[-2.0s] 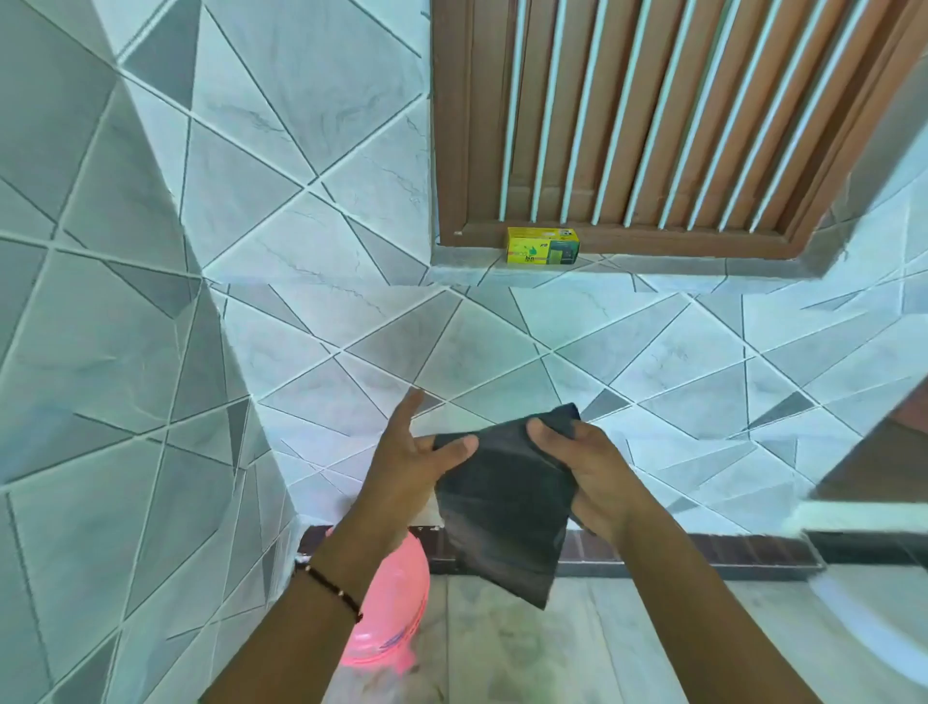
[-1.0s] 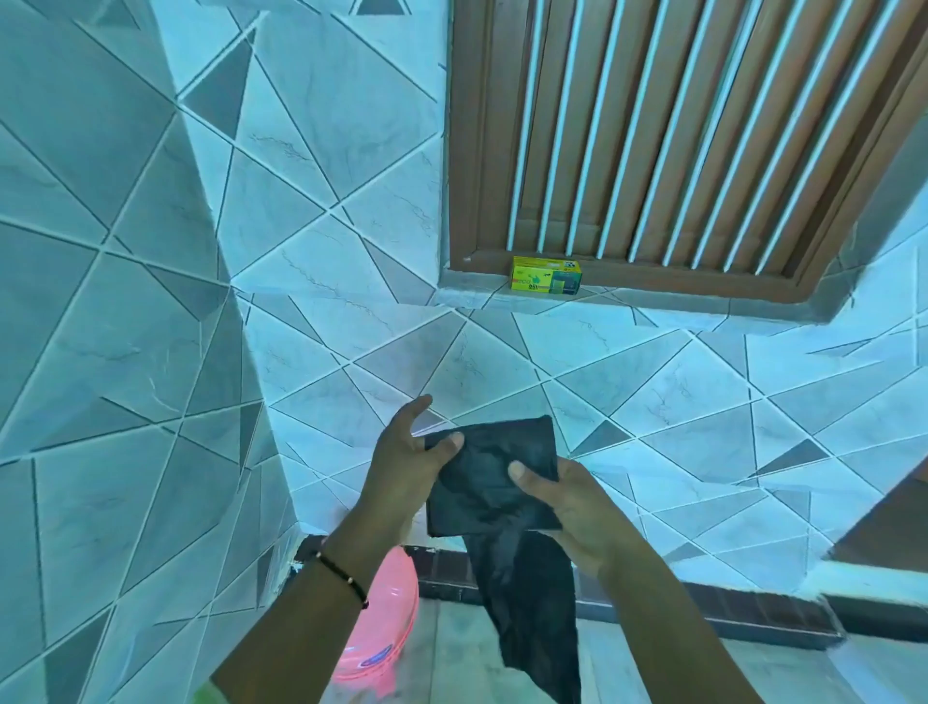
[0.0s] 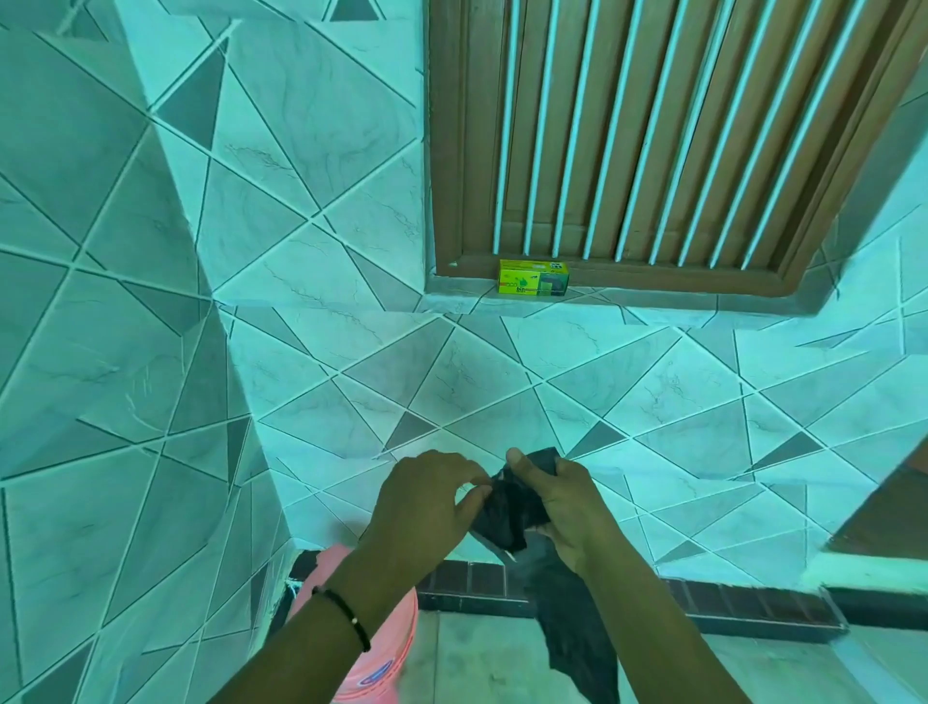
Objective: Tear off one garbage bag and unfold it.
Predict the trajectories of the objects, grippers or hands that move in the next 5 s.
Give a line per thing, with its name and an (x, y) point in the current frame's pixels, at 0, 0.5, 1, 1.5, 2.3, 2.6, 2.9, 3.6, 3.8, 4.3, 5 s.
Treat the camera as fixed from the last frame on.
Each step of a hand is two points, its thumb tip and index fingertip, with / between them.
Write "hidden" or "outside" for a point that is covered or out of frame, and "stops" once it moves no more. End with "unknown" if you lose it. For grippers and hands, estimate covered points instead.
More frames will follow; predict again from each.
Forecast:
black garbage bag: (536, 559) (514, 555) (522, 522) (541, 498) (520, 526) (515, 532) (520, 548) (471, 518) (482, 518) (508, 551) (527, 541)
left hand: (492, 483)/(493, 477) (482, 465)/(485, 484) (456, 497)/(474, 418) (446, 476)/(453, 473) (457, 481)/(461, 491) (459, 477)/(433, 504) (452, 473)/(446, 481) (446, 459)/(448, 464) (376, 443)/(383, 448) (468, 446)/(452, 429) (498, 454)/(486, 474)
right hand: (506, 448)/(504, 468) (494, 450)/(497, 487) (521, 437)/(549, 467) (591, 408)/(598, 445) (532, 471)/(528, 472) (544, 457)/(546, 458) (552, 452)/(548, 449) (508, 465)/(521, 475) (595, 438)/(601, 447) (562, 438)/(558, 434) (575, 413)/(582, 400)

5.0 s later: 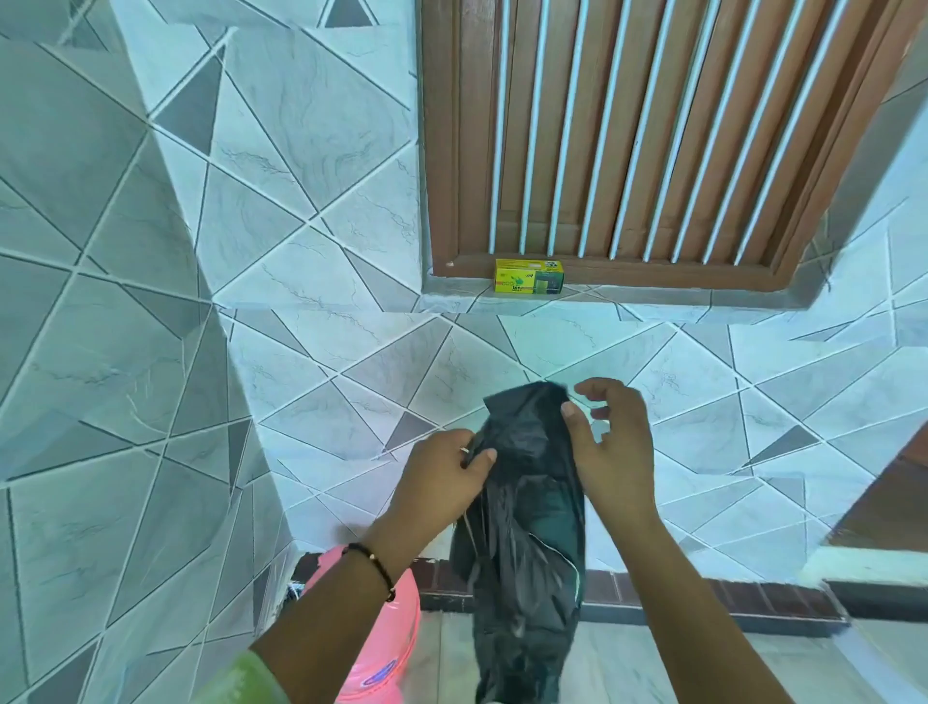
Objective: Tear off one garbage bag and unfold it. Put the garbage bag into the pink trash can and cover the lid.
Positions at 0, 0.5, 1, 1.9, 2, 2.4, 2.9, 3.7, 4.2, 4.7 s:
black garbage bag: (525, 530) (502, 477) (462, 504) (505, 522) (503, 520) (487, 500) (478, 516) (474, 564) (482, 571) (465, 601)
left hand: (495, 446)/(484, 466) (444, 430)/(461, 434) (364, 440)/(387, 440) (400, 507)/(436, 484) (407, 500)/(442, 498) (354, 522)/(369, 513) (350, 544)/(340, 517) (350, 551)/(356, 524) (336, 611)/(344, 602) (319, 590)/(322, 524)
right hand: (569, 403)/(576, 390) (549, 449)/(547, 436) (541, 499)/(490, 494) (552, 462)/(563, 411) (556, 459)/(563, 406) (634, 469)/(597, 474) (622, 493)/(607, 470) (614, 570)/(606, 564) (640, 610)/(629, 599) (593, 537)/(591, 523)

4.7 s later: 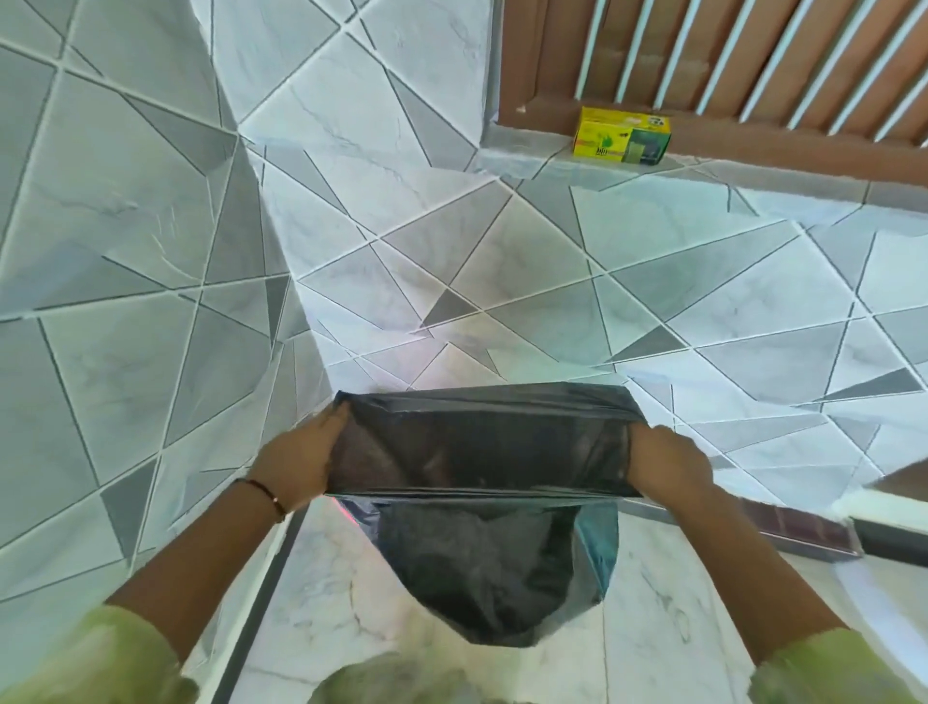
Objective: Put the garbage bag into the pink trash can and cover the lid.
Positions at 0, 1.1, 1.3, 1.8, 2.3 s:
black garbage bag: (486, 494) (406, 365) (403, 379) (373, 403) (363, 419)
left hand: (343, 457)/(349, 396) (268, 384)/(270, 316) (276, 381)/(278, 319) (274, 392)/(268, 354) (262, 450)/(262, 406)
right hand: (634, 459)/(634, 443) (555, 342)/(557, 337) (546, 347)/(547, 341) (475, 368)/(477, 363) (457, 408)/(452, 409)

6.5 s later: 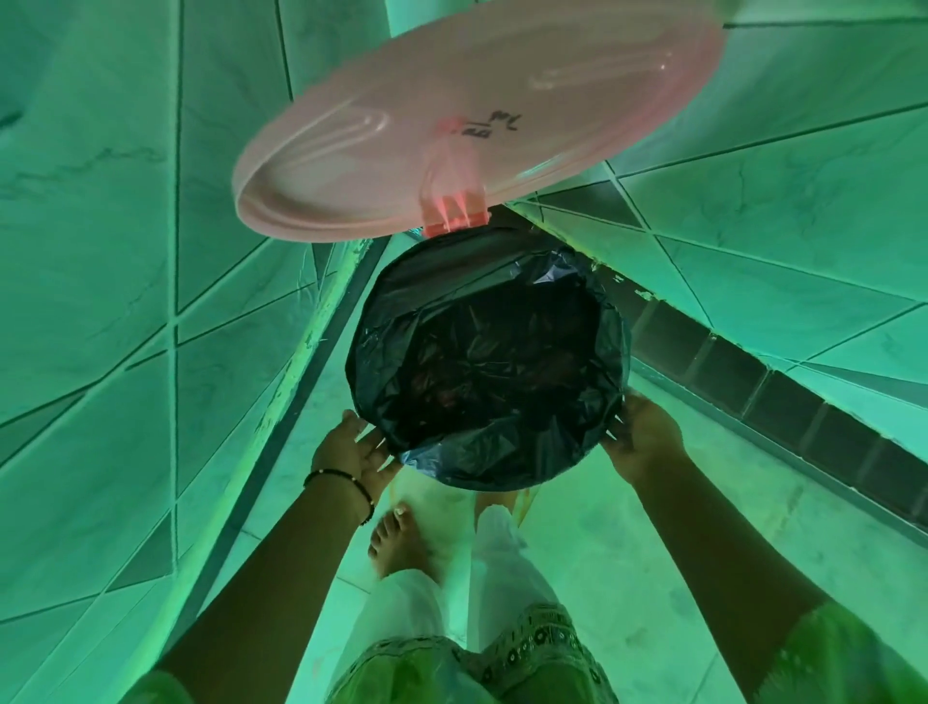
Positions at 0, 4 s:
black garbage bag: (489, 359) (370, 361)
pink trash can lid: (476, 116) (504, 373)
left hand: (352, 414)/(369, 421) (396, 499)/(400, 447)
right hand: (619, 397)/(605, 388) (562, 513)/(540, 438)

